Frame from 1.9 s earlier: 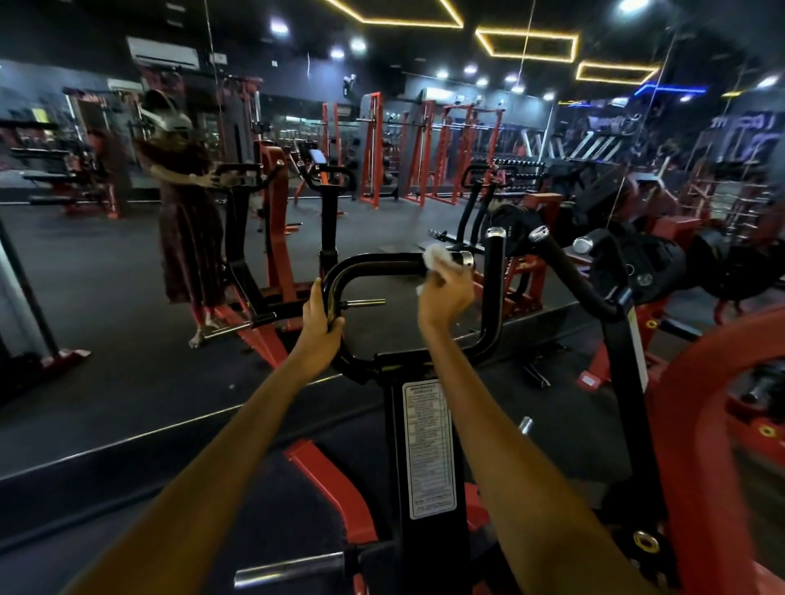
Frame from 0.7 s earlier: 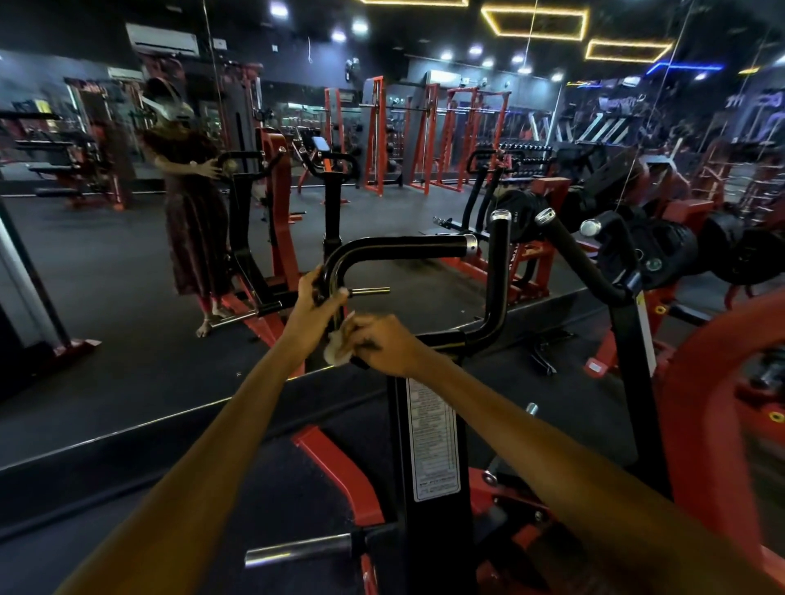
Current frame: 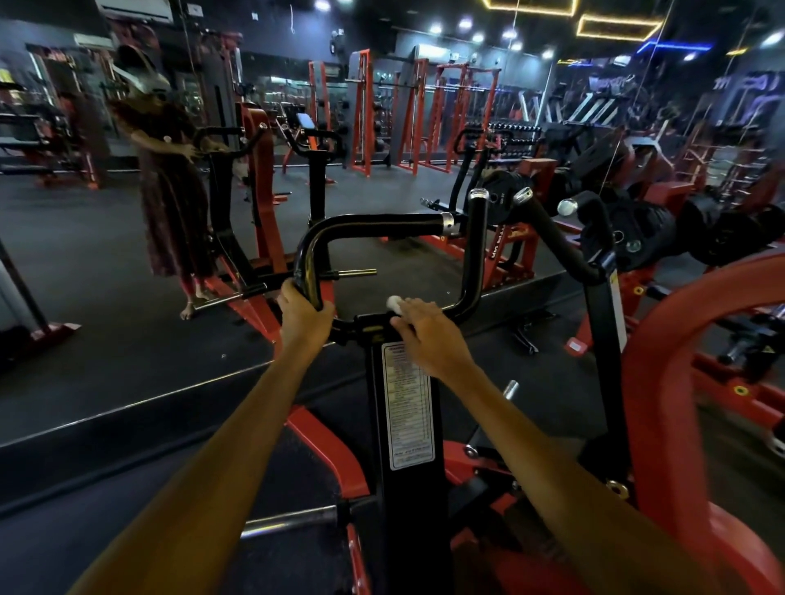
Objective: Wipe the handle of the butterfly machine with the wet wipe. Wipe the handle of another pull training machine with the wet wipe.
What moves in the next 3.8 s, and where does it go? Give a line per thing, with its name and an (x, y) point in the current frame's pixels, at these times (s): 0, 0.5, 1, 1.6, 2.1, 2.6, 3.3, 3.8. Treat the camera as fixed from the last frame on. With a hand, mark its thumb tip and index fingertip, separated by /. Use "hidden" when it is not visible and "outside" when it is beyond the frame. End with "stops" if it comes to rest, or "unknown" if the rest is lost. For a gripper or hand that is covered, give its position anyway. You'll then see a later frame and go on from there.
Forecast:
white wet wipe: (395, 304) (431, 302) (443, 309) (415, 324) (423, 299) (479, 396) hidden hidden
left hand: (327, 304)/(298, 280) (336, 321)/(342, 317) (370, 309)/(346, 326) (358, 312)/(337, 328) (372, 329)/(345, 327) (456, 393)/(456, 357) unknown
right hand: (397, 317)/(398, 299) (450, 320)/(437, 302) (459, 323)/(444, 301) (419, 347)/(418, 324) (430, 319)/(425, 300) (487, 418)/(487, 411) unknown

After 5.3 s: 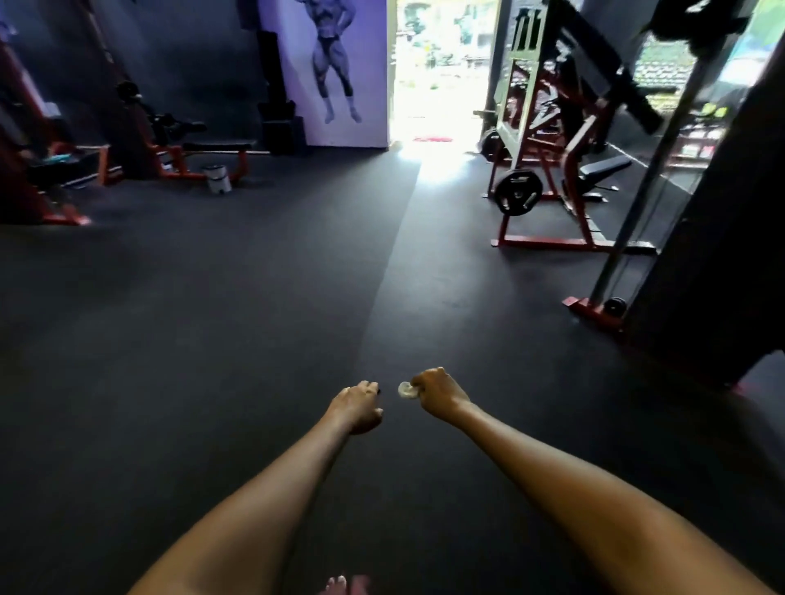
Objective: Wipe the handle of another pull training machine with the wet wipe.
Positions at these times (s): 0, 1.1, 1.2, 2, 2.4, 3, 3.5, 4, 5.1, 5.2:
white wet wipe: (407, 390) (596, 232) (608, 230) outside outside outside outside outside outside outside
left hand: (382, 398)/(378, 380) (567, 230)/(575, 224) (585, 229)/(591, 224) (778, 253)/outside outside outside outside outside outside outside
right hand: (429, 387)/(419, 392) (609, 236)/(600, 238) (622, 234)/(613, 237) outside outside outside outside outside outside outside

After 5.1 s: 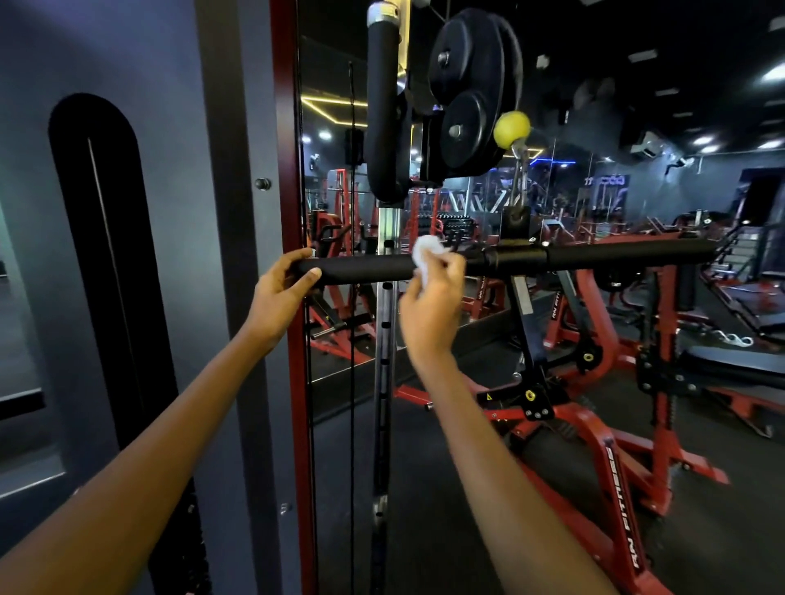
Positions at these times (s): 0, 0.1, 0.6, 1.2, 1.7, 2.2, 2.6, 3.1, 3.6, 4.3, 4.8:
white wet wipe: (426, 253) (397, 250) (420, 260) (450, 259) (446, 273) (395, 294) (417, 282) (387, 273) (448, 254) (494, 250) (490, 252)
black straight cable bar: (515, 259) (518, 258) (534, 257) (549, 256) (551, 253) (552, 250) (554, 253) (552, 252) (550, 252) (547, 253) (543, 253)
left hand: (314, 273)/(311, 250) (317, 276)/(314, 250) (343, 299)/(336, 265) (377, 315)/(371, 280) (400, 324)/(387, 290) (392, 323)/(384, 286) (391, 316)/(381, 274) (390, 307)/(378, 262) (420, 296)/(418, 239) (387, 296)/(406, 246) (367, 314)/(393, 259)
right hand: (419, 273)/(426, 248) (385, 277)/(392, 246) (424, 278)/(419, 258) (475, 278)/(464, 257) (448, 294)/(431, 275) (405, 320)/(385, 303) (420, 319)/(401, 297) (416, 305)/(395, 280) (455, 285)/(436, 269) (522, 280)/(506, 254) (519, 269)/(502, 254)

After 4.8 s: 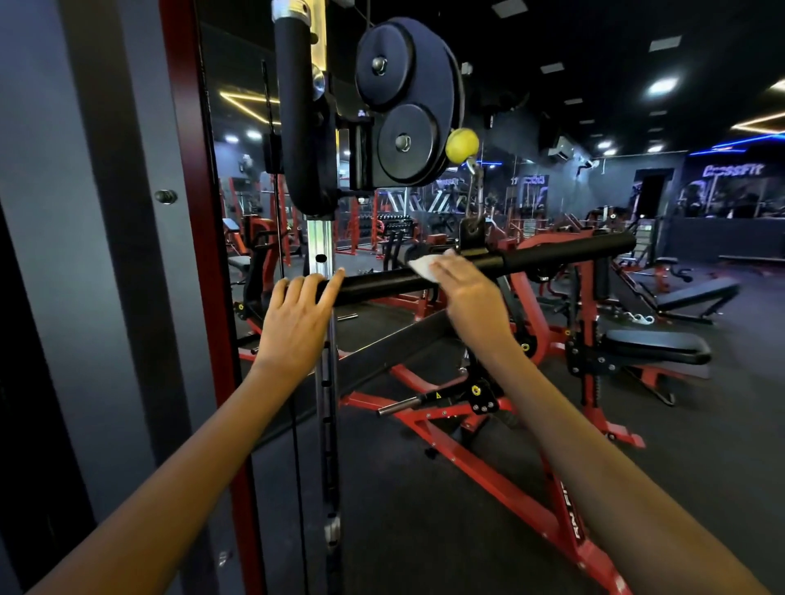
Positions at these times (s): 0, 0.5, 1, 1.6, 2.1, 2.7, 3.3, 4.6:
white wet wipe: (426, 266) (489, 257) (489, 263) (517, 261) (527, 244) (502, 249) (543, 240) (578, 249)
black straight cable bar: (477, 266) (467, 268) (477, 265) (478, 265) (470, 265) (453, 271) (443, 273) (461, 271)
left hand: (300, 339)/(325, 277) (422, 290)/(412, 241) (471, 262)/(454, 235) (491, 242)/(452, 248) (496, 256)/(452, 266) (494, 270)/(434, 267) (460, 250)/(426, 265) (470, 247)/(441, 266)
right hand: (455, 283)/(438, 267) (496, 293)/(484, 265) (514, 291)/(499, 264) (546, 291)/(524, 267) (548, 272)/(528, 243) (536, 278)/(517, 245) (564, 271)/(549, 240) (601, 279)/(586, 247)

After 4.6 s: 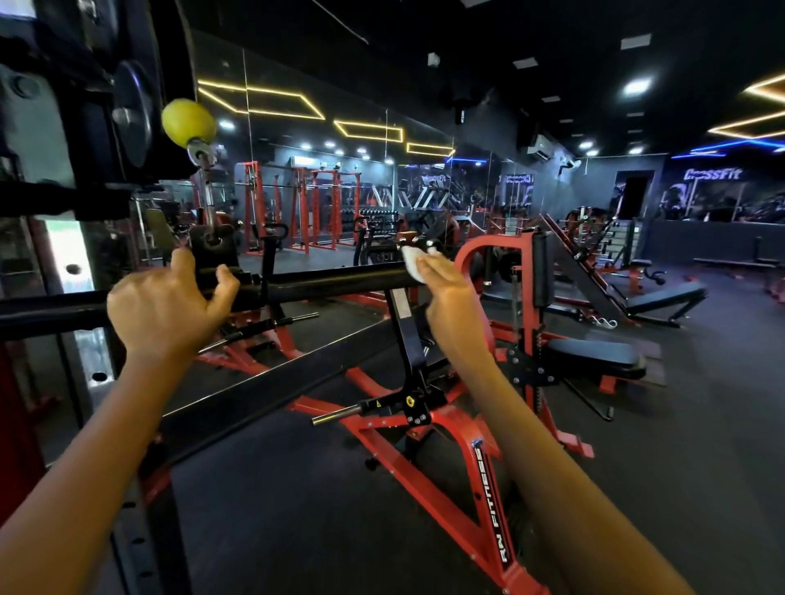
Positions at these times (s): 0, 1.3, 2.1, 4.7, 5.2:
white wet wipe: (415, 263) (270, 281) (328, 260) (257, 311) (372, 269)
black straight cable bar: (221, 292) (202, 294) (178, 296) (194, 298) (202, 295)
left hand: (218, 262)/(186, 285) (208, 263)/(179, 290) (179, 267)/(151, 292) (193, 263)/(175, 293) (202, 264)/(183, 295)
right hand: (442, 300)/(424, 260) (274, 295)/(270, 273) (335, 280)/(336, 259) (255, 305)/(248, 286) unknown

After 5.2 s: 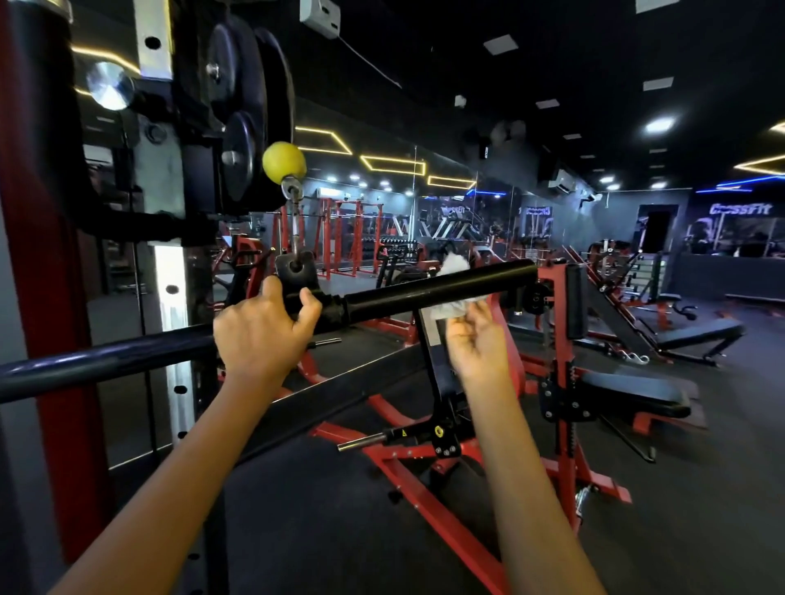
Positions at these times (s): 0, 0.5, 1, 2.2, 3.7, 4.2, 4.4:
white wet wipe: (449, 296) (533, 267) (413, 288) (490, 275) (306, 293) (232, 307) (222, 306)
black straight cable bar: (300, 315) (309, 316) (313, 315) (338, 310) (309, 312) (282, 315) (262, 318)
left hand: (305, 287)/(282, 315) (312, 287)/(289, 311) (321, 285)/(294, 310) (347, 285)/(318, 307) (200, 357)/(175, 336) (20, 418)/(5, 372) outside

